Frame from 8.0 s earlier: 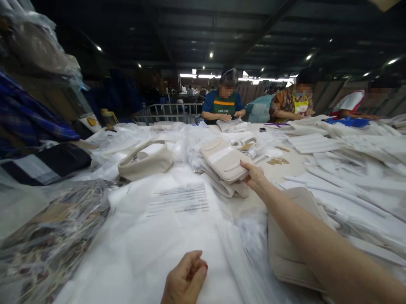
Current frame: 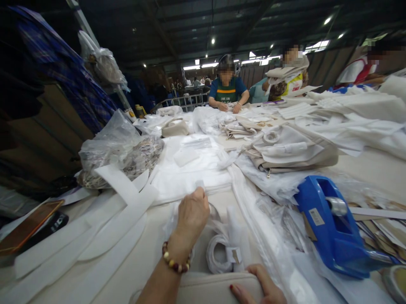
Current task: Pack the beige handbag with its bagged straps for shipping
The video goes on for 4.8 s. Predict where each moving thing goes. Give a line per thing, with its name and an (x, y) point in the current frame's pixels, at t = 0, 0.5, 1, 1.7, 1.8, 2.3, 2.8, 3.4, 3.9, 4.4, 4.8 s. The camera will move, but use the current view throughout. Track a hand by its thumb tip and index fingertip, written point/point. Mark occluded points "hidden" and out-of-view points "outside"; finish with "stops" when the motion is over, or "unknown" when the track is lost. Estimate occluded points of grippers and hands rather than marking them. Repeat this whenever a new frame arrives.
beige handbag with coiled straps: (203, 289) (211, 253) (211, 251) (211, 247) (212, 247) (208, 248) (209, 243) (215, 239) (216, 239) (214, 239) (213, 243)
left hand: (202, 196)/(202, 199) (203, 213)/(207, 219) unknown

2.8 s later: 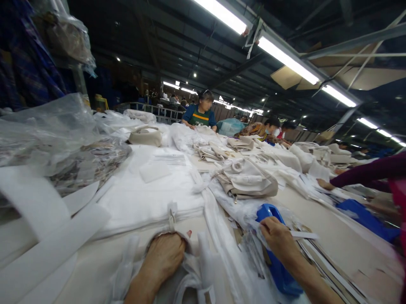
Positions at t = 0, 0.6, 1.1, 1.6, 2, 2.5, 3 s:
beige handbag with coiled straps: (178, 289) (184, 280) (186, 280) (183, 281) (182, 287) stops
left hand: (183, 237)/(184, 241) (181, 240)/(184, 241) (181, 240)/(184, 243) (183, 239)/(183, 246) stops
right hand: (261, 224)/(258, 229) (250, 249)/(247, 245) (247, 215)/(249, 215) (235, 203)/(237, 204) (251, 239)/(255, 230) (262, 225)/(260, 224) (233, 208)/(235, 208)

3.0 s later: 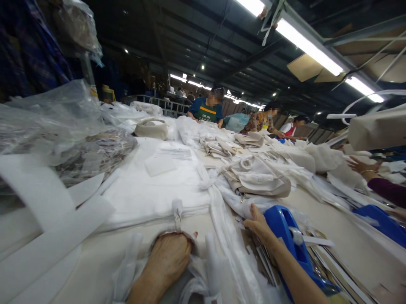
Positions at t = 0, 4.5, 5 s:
beige handbag with coiled straps: (187, 289) outside outside
left hand: (187, 241)/(187, 248) (193, 240)/(191, 231) (180, 258)/(185, 263)

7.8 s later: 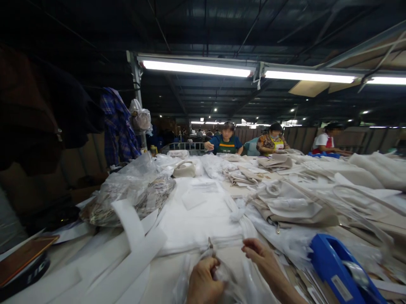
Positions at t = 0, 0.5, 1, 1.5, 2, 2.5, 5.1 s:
translucent plastic wrapping strip: hidden (211, 267) (222, 282) outside outside outside outside
left hand: (217, 282)/(222, 269) (215, 293)/(219, 263) (217, 292)/(221, 295) (216, 300)/outside outside outside outside
right hand: (242, 251)/(240, 248) outside outside outside outside outside outside

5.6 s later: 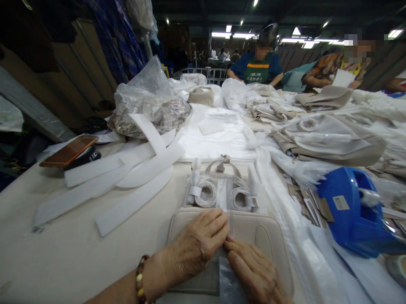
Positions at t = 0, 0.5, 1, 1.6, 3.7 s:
translucent plastic wrapping strip: (227, 249) (224, 245) (226, 252) (224, 223) (216, 205)
left hand: (219, 238)/(230, 229) (230, 274)/(228, 225) (228, 268)/(229, 226) (222, 246)/(224, 245) unknown

